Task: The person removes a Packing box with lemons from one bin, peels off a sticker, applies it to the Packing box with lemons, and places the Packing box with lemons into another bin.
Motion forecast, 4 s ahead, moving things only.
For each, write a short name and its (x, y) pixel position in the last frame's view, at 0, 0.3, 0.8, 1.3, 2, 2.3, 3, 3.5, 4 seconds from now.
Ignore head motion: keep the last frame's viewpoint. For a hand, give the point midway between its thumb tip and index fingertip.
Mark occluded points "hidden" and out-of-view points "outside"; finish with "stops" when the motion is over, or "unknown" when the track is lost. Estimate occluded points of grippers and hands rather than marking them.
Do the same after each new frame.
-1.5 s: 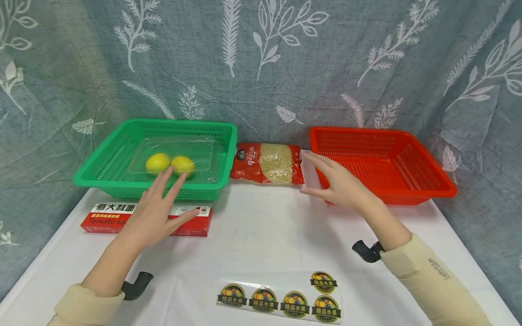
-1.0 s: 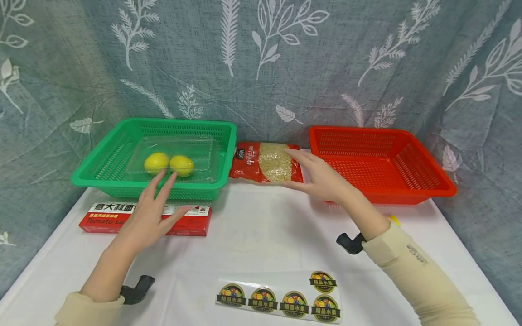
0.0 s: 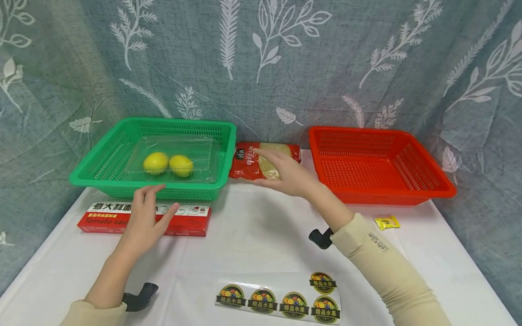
left hand: (165, 194) (160, 196) (154, 193) (149, 186) (152, 184) (151, 184) (151, 184) (151, 180) (151, 179)
right hand: (244, 166) (237, 165) (227, 165) (216, 167) (206, 167) (202, 169) (191, 168) (182, 163) (186, 157)

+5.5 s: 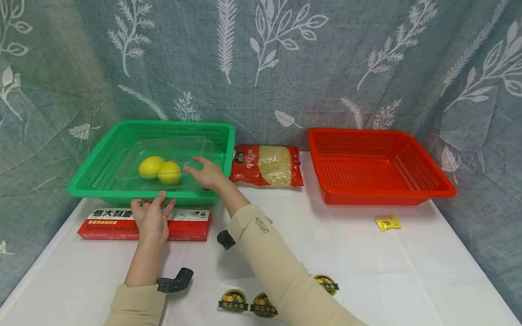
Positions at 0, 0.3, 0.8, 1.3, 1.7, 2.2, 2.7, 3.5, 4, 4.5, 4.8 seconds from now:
clear plastic box with lemons: (166, 161) (165, 161) (168, 161) (169, 161) (169, 159) (169, 160) (171, 159) (182, 154) (190, 156) (210, 159) (228, 162)
right hand: (181, 161) (182, 161) (186, 163) (186, 164) (189, 160) (199, 150) (204, 148) (221, 144) (234, 146) (253, 150) (269, 155)

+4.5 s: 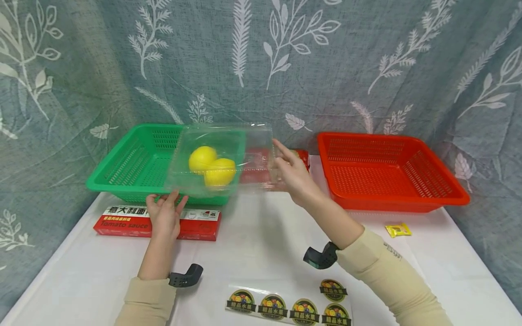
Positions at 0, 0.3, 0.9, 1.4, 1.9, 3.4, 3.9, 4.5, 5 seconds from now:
clear plastic box with lemons: (223, 159) (240, 163) (262, 177) (278, 192) (284, 207) (284, 222) stops
right hand: (264, 151) (280, 157) (306, 174) (320, 190) (324, 205) (321, 222) (319, 221) (319, 223) (318, 226)

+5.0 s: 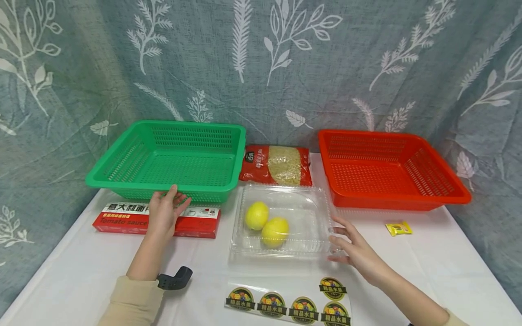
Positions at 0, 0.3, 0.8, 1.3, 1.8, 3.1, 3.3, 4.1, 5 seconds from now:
left hand: (168, 186) (170, 189) (188, 200) (205, 219) (237, 252) (286, 283) (293, 288) stops
right hand: (318, 224) (319, 228) (327, 232) (333, 245) (333, 259) (325, 273) stops

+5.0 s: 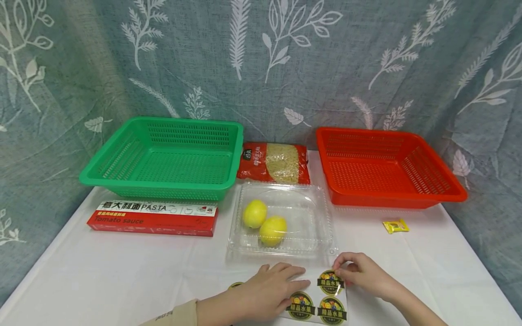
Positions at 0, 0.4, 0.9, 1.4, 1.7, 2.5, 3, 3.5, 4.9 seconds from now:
round fruit label sticker: (330, 282) (329, 282) (333, 279) (333, 274) (331, 273) (318, 268) (308, 258) (298, 243) (283, 208)
left hand: (291, 290) (290, 290) (289, 290) (292, 294) (291, 289) (293, 264) (285, 251) (275, 237) (264, 208)
right hand: (321, 269) (322, 269) (326, 265) (326, 261) (324, 260) (311, 254) (306, 251) (302, 243) (283, 207)

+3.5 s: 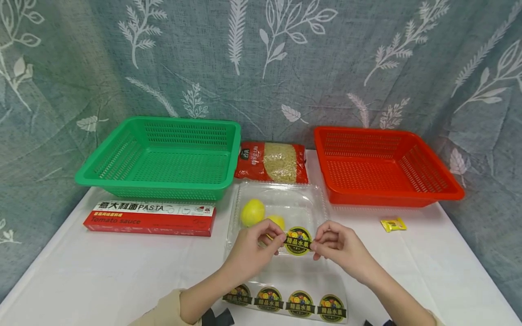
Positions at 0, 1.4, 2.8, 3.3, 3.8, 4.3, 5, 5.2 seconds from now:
round fruit label sticker: (298, 241) (282, 206) stops
left hand: (274, 235) (263, 206) (263, 208) (260, 208) (259, 207) (251, 205) (239, 206) (236, 205)
right hand: (301, 241) (282, 206) (281, 207) (281, 208) (283, 206) (289, 200) (292, 202) (295, 201)

